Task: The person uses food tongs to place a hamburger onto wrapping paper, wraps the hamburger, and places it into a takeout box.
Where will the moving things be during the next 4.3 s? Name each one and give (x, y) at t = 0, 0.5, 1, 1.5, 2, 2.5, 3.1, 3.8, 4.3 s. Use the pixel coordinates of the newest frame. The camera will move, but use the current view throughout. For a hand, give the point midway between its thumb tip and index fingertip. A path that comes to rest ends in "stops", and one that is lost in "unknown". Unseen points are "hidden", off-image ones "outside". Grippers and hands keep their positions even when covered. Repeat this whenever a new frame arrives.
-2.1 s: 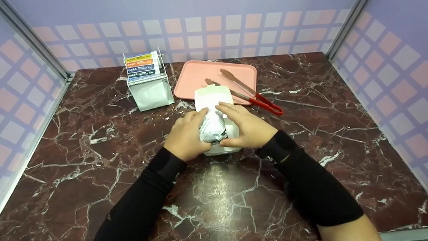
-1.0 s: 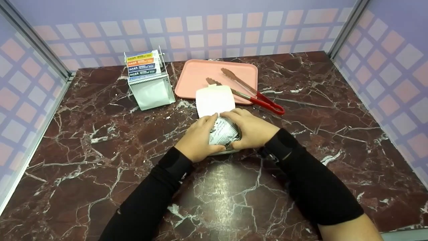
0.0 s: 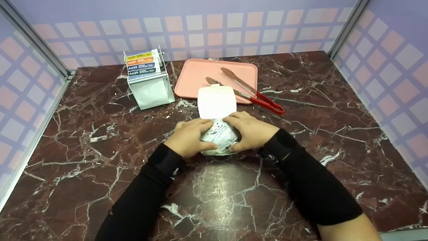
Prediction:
left hand: (214, 131) (211, 130) (210, 129) (211, 128) (205, 117) (201, 114) (198, 109) (197, 106) (199, 105)
right hand: (224, 132) (223, 133) (222, 134) (223, 123) (231, 106) (231, 105) (232, 103) (232, 101) (229, 103)

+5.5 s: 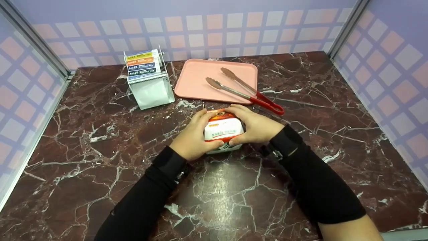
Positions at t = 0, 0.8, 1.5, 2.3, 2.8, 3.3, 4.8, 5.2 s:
left hand: (219, 125) (219, 125) (213, 129) (213, 131) (211, 131) (212, 130) stops

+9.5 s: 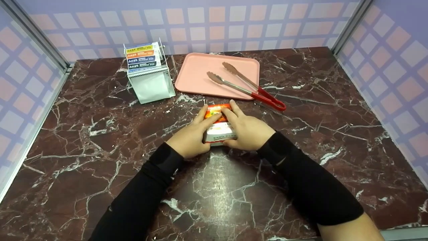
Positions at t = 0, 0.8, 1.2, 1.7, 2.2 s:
left hand: (212, 127) (215, 126) (215, 125) (216, 121) (215, 117)
right hand: (221, 123) (224, 123) (222, 117) (222, 114) (224, 113)

